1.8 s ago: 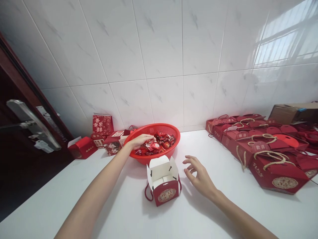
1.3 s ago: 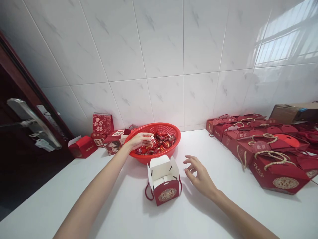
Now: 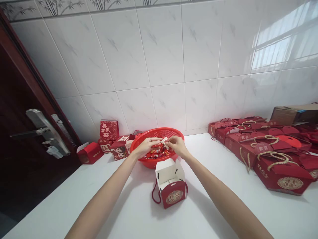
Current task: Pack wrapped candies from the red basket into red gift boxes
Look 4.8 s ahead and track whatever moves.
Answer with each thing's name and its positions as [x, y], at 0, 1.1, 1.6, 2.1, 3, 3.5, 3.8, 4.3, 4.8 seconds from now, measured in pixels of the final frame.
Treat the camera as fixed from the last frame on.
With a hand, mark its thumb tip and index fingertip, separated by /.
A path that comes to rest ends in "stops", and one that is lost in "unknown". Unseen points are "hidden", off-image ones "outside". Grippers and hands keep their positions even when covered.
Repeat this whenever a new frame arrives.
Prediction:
left hand: [162, 142]/[164, 141] [151, 153]/[152, 148] [151, 156]/[151, 153] [150, 153]/[151, 150] [158, 144]/[159, 137] [161, 141]/[160, 140] stops

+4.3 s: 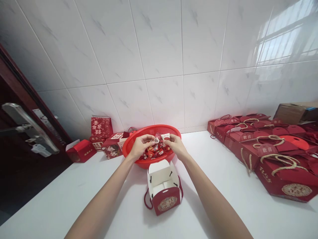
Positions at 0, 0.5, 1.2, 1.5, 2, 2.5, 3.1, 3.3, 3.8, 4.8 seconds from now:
left hand: [157, 142]/[154, 139] [157, 141]/[154, 138] [143, 146]/[144, 149] [152, 163]/[155, 156] [152, 152]/[156, 148] [154, 142]/[154, 137] [152, 146]/[155, 136] [153, 149]/[156, 136] [154, 145]/[154, 139] [160, 152]/[160, 146]

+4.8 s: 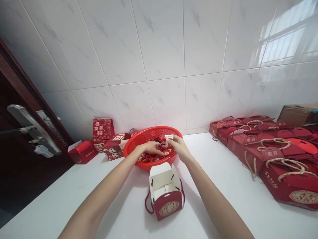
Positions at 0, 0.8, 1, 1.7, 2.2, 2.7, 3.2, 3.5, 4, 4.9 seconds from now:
left hand: [162, 154]/[161, 147] [154, 141]/[151, 144] [153, 141]/[149, 145] [158, 164]/[158, 161] [156, 161]/[157, 160] [159, 146]/[160, 145] [159, 140]/[162, 138] [159, 140]/[162, 137] [164, 139]/[165, 140] [154, 150]/[160, 145]
right hand: [167, 140]/[166, 139] [168, 140]/[168, 142] [168, 140]/[168, 142] [168, 140]/[168, 142] [168, 140]/[168, 141] [168, 140]/[167, 140] [168, 140]/[167, 141] [167, 140]/[166, 139] [166, 139]/[166, 138] [171, 134]/[173, 136]

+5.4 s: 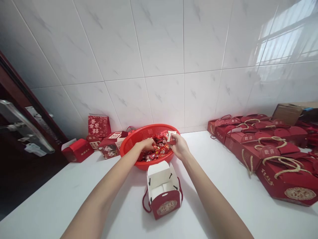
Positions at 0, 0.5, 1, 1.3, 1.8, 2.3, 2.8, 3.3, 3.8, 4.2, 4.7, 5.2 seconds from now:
bunch of red and white wrapped candies: [169, 136] [169, 136] [168, 136] [169, 136] [170, 136] [170, 136] [170, 136] [167, 136] [169, 135] [157, 190] [157, 190] hidden
left hand: [154, 150]/[154, 150] [156, 148]/[161, 145] [163, 137]/[162, 134] [162, 133]/[163, 129] [156, 139]/[158, 141] [153, 142]/[152, 141] [159, 142]/[155, 144] [163, 137]/[161, 142] [162, 131]/[162, 137] [150, 155]/[151, 161] [156, 180]/[158, 170] [159, 182]/[153, 163]
right hand: [170, 134]/[171, 135] [169, 134]/[171, 134] [168, 134]/[171, 135] [169, 134]/[172, 134] [171, 134]/[174, 134] [170, 134]/[173, 134] [170, 134]/[173, 134] [171, 134]/[172, 134] [172, 132]/[172, 132] [157, 165]/[158, 163] [165, 180]/[160, 173] [172, 197]/[169, 200]

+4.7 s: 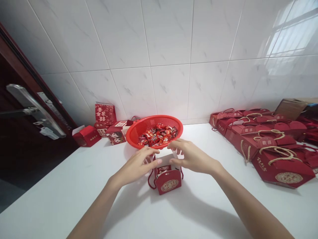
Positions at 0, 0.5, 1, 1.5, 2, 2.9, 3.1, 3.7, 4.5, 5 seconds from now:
red gift box with gold emblem and red cord handles: [167, 175] [168, 172] [173, 178] [173, 178] [172, 178] [187, 165] [193, 165] outside outside outside
left hand: [161, 161]/[162, 154] [163, 164]/[158, 148] [167, 169]/[170, 169] [168, 170]/[169, 165] [154, 168]/[159, 162] [175, 160]/[180, 135] [198, 170]/[198, 138] outside [202, 238]/outside [140, 137]/[140, 137]
right hand: [170, 161]/[166, 155] [176, 175]/[173, 177] [179, 168]/[180, 159] [182, 169]/[176, 168] [180, 172]/[177, 166] [186, 152]/[188, 139] [196, 150]/[193, 138] outside outside [191, 172]/[187, 173]

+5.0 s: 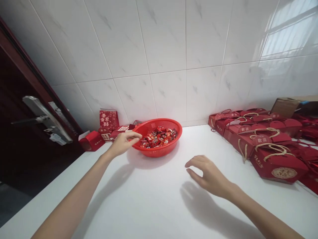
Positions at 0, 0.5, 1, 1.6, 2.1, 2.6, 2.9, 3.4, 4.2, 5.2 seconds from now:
red gift box with gold emblem and red cord handles: hidden [135, 125] [134, 125] [127, 106] [133, 99] [176, 172] [177, 170] [177, 172] [177, 171] [175, 173]
left hand: [141, 139]/[142, 139] [131, 131]/[133, 129] [131, 130]/[134, 130] [114, 109]/[111, 107] [123, 111]/[121, 109] [160, 160]/[161, 164] [166, 166]/[162, 172] [166, 167]/[164, 177] [179, 173]/[173, 149] [174, 171]/[167, 151]
right hand: [190, 169]/[186, 170] [184, 182]/[178, 184] [182, 184]/[178, 185] [185, 184]/[178, 185] [185, 175]/[180, 174] [196, 152]/[189, 153] [188, 168]/[185, 151] [188, 167]/[184, 167] [186, 162]/[193, 162] [185, 164]/[184, 158]

